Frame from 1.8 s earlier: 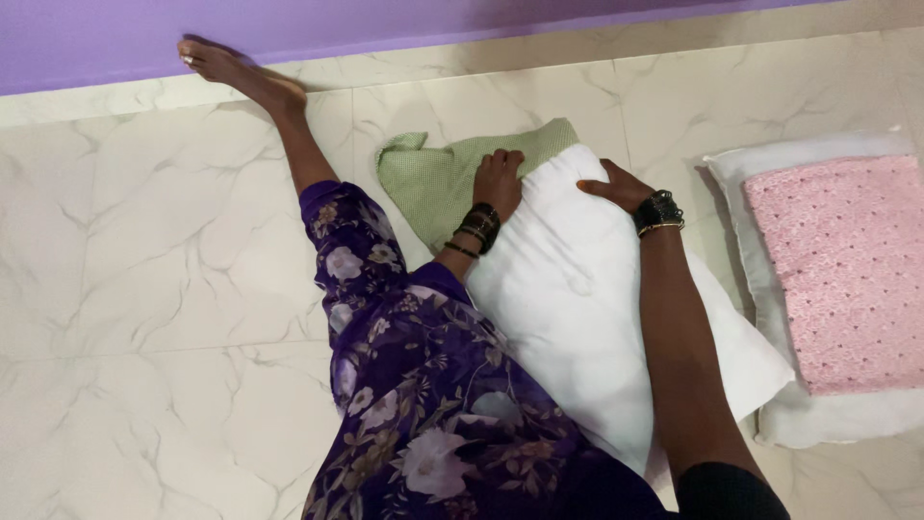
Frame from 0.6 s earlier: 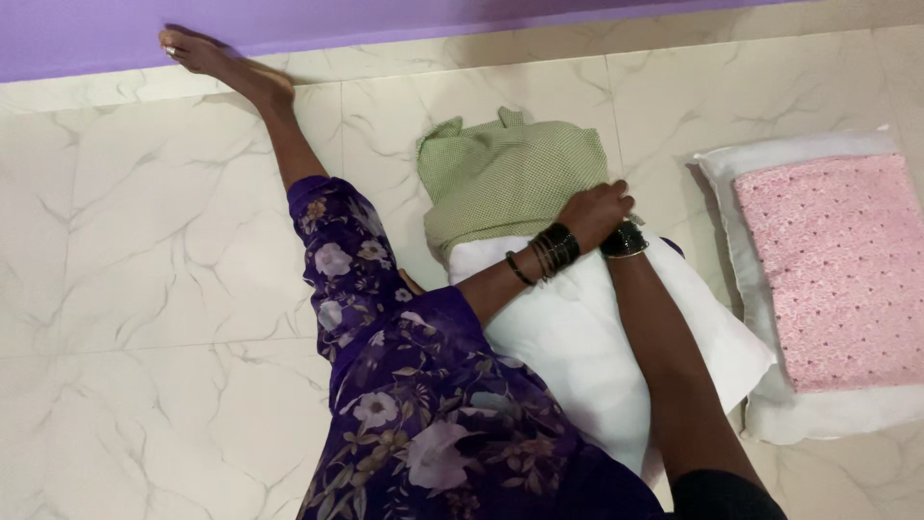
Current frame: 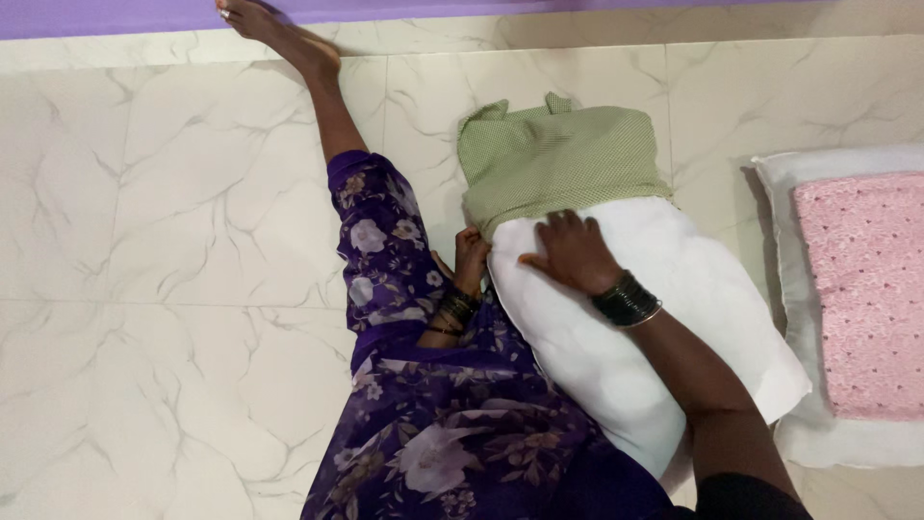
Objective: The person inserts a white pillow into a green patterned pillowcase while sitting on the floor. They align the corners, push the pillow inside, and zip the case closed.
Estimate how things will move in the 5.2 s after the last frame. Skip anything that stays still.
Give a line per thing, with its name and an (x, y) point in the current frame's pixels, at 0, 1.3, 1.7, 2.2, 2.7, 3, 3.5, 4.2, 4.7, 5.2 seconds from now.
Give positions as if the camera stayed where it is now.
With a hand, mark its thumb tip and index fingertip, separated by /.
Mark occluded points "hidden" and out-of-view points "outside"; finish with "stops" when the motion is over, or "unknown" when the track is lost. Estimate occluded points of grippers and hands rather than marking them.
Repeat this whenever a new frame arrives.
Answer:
white pillow: (628, 303) (635, 273) (630, 274) (607, 275) (608, 282) (609, 292) (617, 278) (631, 267) (613, 228) (584, 229)
green checked pillowcase: (560, 159) (543, 146) (550, 153) (535, 148) (526, 157) (560, 155) (563, 146) (540, 152) (521, 148) (509, 145)
left hand: (487, 238)/(476, 226) (546, 226)/(541, 228) (530, 237)/(523, 236) (568, 209)/(561, 179) (620, 190)/(629, 180) (653, 231)/(667, 220) (509, 238)/(505, 223) outside outside outside
right hand: (533, 261)/(548, 227) (546, 185)/(549, 177) (673, 159)/(693, 175) (611, 201)/(629, 169) (608, 208)/(615, 190) (642, 210)/(636, 212) (606, 204)/(627, 189) (535, 234)/(530, 221) (509, 184)/(511, 167) (625, 168)/(636, 165)

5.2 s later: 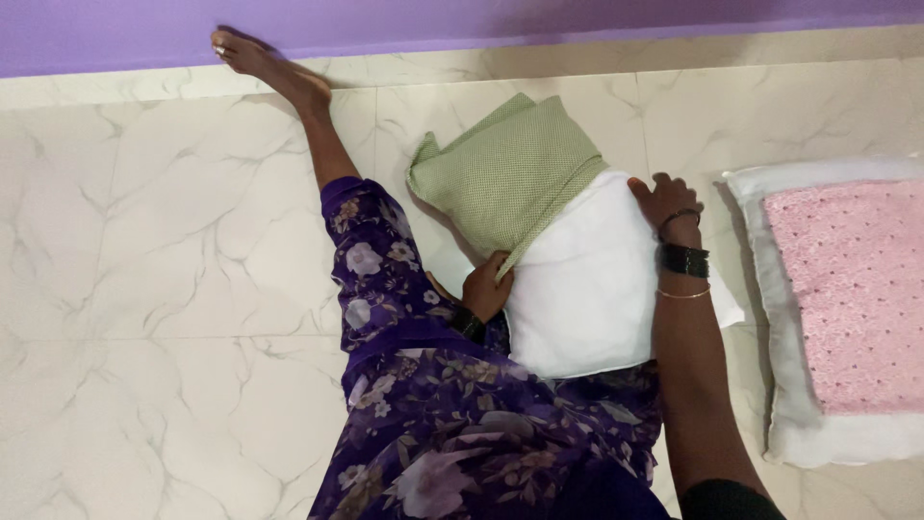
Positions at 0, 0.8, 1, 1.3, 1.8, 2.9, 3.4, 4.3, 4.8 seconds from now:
white pillow: (585, 253) (629, 242) (610, 235) (645, 267) (615, 254) (515, 261) (509, 276) (529, 226) (542, 233)
green checked pillowcase: (508, 173) (516, 116) (473, 148) (500, 163) (499, 165) (423, 186) (422, 185) (485, 124) (467, 162)
left hand: (236, 38)/(202, 29) (491, 142)/(444, 88) (548, 199)/(524, 162) (568, 217)/(565, 209) (558, 246)/(557, 240) (485, 300)/(467, 308) (495, 300)/(472, 255) (485, 240)/(460, 216) (488, 289)/(489, 279)
right hand: (623, 193)/(633, 190) (570, 254)/(571, 220) (552, 268)/(555, 230) (553, 255)/(562, 218) (521, 250)/(517, 225) (508, 327)/(488, 302) (550, 239)/(553, 244) (513, 319)/(518, 301) (508, 284)/(511, 264)

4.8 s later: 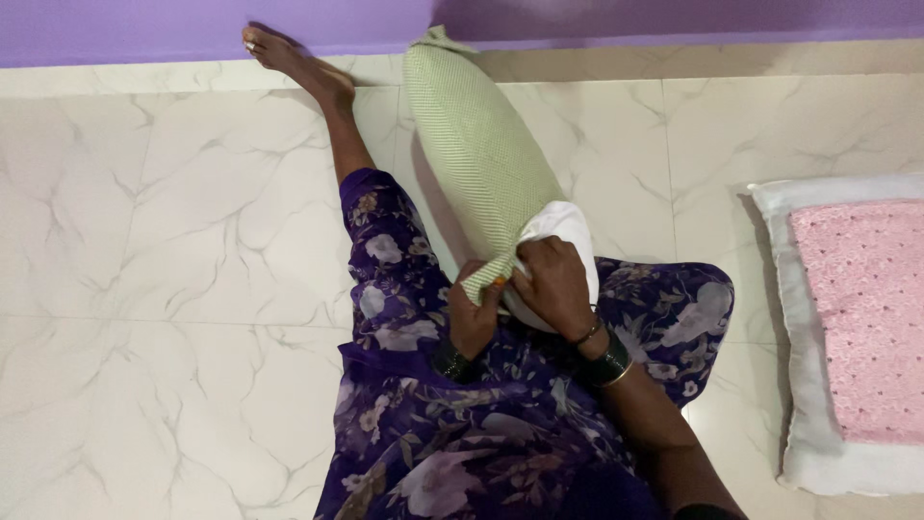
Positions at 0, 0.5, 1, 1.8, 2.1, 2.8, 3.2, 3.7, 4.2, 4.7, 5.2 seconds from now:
white pillow: (552, 225) (474, 251) (502, 257) (505, 252) (512, 262) (461, 287) (460, 287) (510, 274) (527, 265) (568, 255) (570, 264)
green checked pillowcase: (479, 152) (423, 162) (426, 174) (426, 164) (429, 170) (456, 177) (470, 182) (503, 160) (507, 160) (507, 157) (500, 161)
left hand: (495, 280)/(496, 270) (451, 260)/(434, 231) (452, 253)/(452, 249) (502, 200)/(503, 185) (536, 197)/(545, 188) (549, 244)/(555, 230) (565, 272)/(570, 255) (455, 233)/(436, 212) (438, 268)/(443, 270) (460, 299)/(463, 302) (466, 286)/(468, 280)
right hand: (515, 276)/(519, 256) (480, 310)/(480, 269) (458, 305)/(458, 262) (529, 252)/(541, 229) (558, 248)/(550, 226) (523, 297)/(555, 259) (516, 274)/(525, 251) (591, 264)/(594, 256) (470, 317)/(449, 275) (460, 237)/(457, 214) (514, 277)/(512, 265)

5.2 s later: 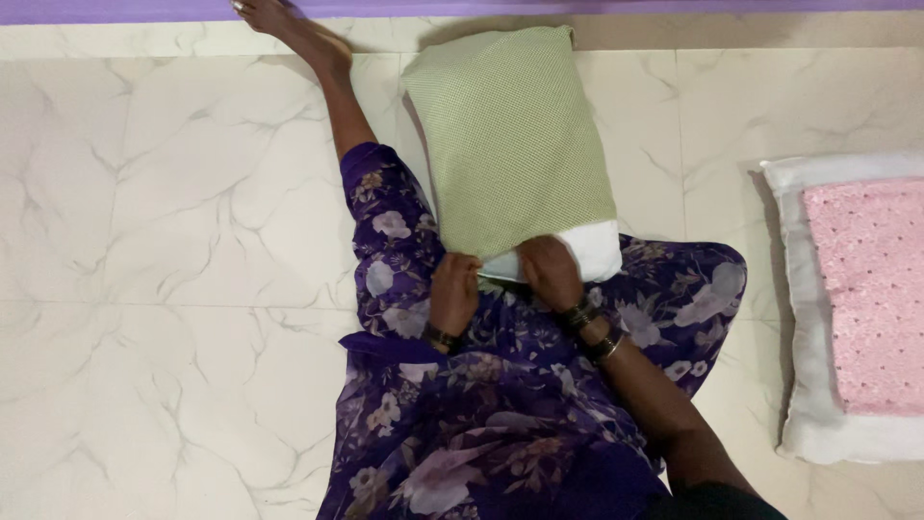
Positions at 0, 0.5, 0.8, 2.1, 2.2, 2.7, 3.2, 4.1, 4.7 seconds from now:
white pillow: (580, 248) (512, 257) (498, 257) hidden hidden hidden hidden hidden hidden
green checked pillowcase: (510, 142) (492, 142) (498, 143) (534, 146) (530, 149) (530, 157) (534, 165) (547, 173) (561, 169)
left hand: (475, 272)/(477, 266) (585, 303)/(591, 248) (552, 278)/(565, 235) (265, 11)/outside (253, 10)/outside outside (247, 0)/outside (272, 18)/outside (259, 13)/outside
right hand: (523, 262)/(521, 250) (582, 222)/(580, 209) (577, 229)/(571, 225) (490, 247)/(497, 218) (482, 255)/(496, 215) (442, 281)/(445, 274) (482, 299)/(482, 256) (481, 303)/(486, 281) (513, 303)/(515, 298)

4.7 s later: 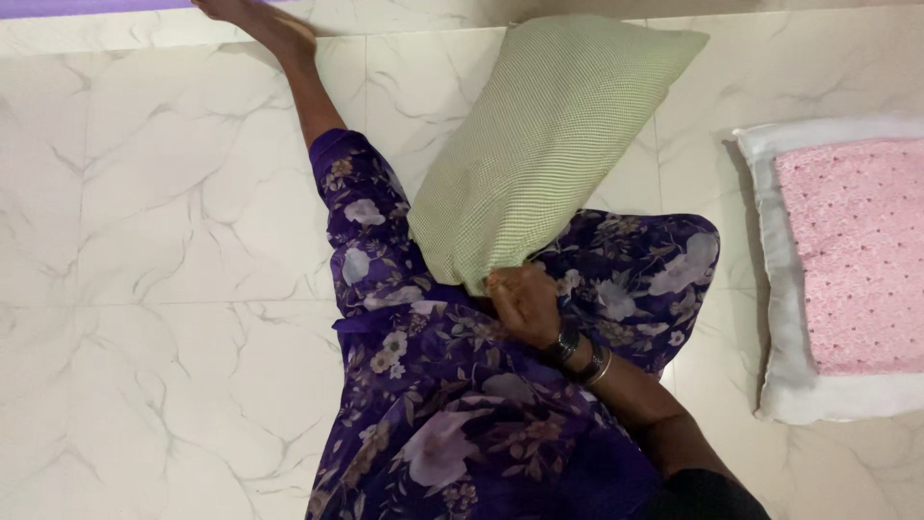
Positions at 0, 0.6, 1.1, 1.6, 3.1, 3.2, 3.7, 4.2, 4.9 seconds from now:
white pillow: hidden (414, 126) (376, 145) (386, 133) (393, 126) (417, 138) (436, 187) (450, 194) (470, 215)
green checked pillowcase: (541, 149) (569, 132) (534, 142) (522, 156) (531, 114) (537, 119) (555, 139) (557, 132) (566, 146)
left hand: outside (359, 113)/(373, 86) (448, 192)/(443, 174) (434, 126)/(440, 131) (427, 200)/(417, 204) (468, 212)/(456, 215) (506, 266)/(506, 251) (538, 269)/(543, 241) (427, 197)/(424, 181)
right hand: (500, 286)/(501, 281) (436, 148)/(420, 85) (638, 180)/(672, 158) (670, 109)/(687, 91) (706, 86)/(706, 97) (704, 91)/(716, 96) (619, 141)/(660, 156) (592, 160)/(637, 150) (577, 183)/(628, 166)

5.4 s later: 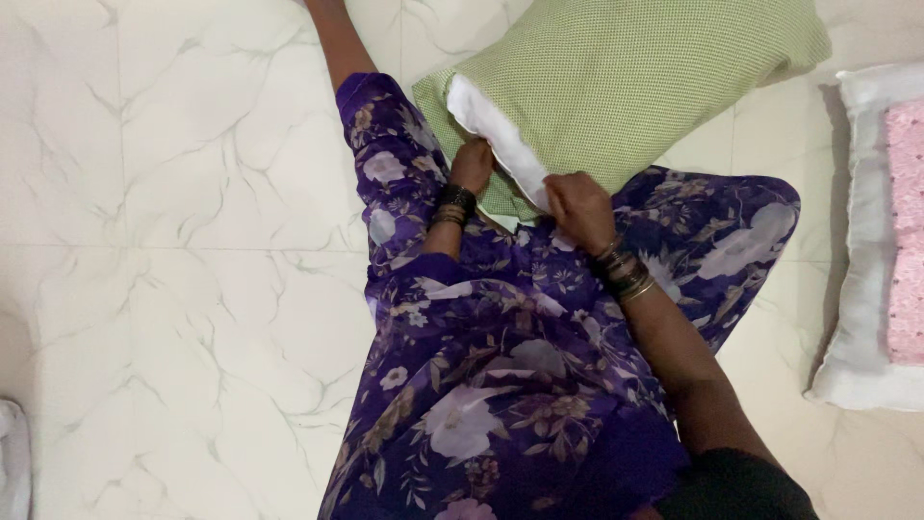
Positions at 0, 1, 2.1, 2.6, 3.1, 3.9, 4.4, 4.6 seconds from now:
white pillow: (498, 137) (491, 124) (636, 242) (731, 232) (675, 249) (667, 250) (682, 243) (681, 245)
green checked pillowcase: (621, 84) (612, 81) (639, 160) stops
left hand: (490, 150)/(492, 145) (526, 204)/(526, 192) (553, 280)/(532, 275) (554, 251)/(540, 248) (542, 263)/(544, 253) (544, 253)/(545, 242) (536, 261)/(555, 249) (550, 276)/(550, 254)
right hand: (553, 194)/(554, 186) (554, 197)/(550, 187) (786, 199)/(795, 226) (791, 199)/(799, 215) (599, 293)/(597, 273) (576, 282)/(580, 268) (566, 270)/(561, 258) (555, 260)/(550, 248)

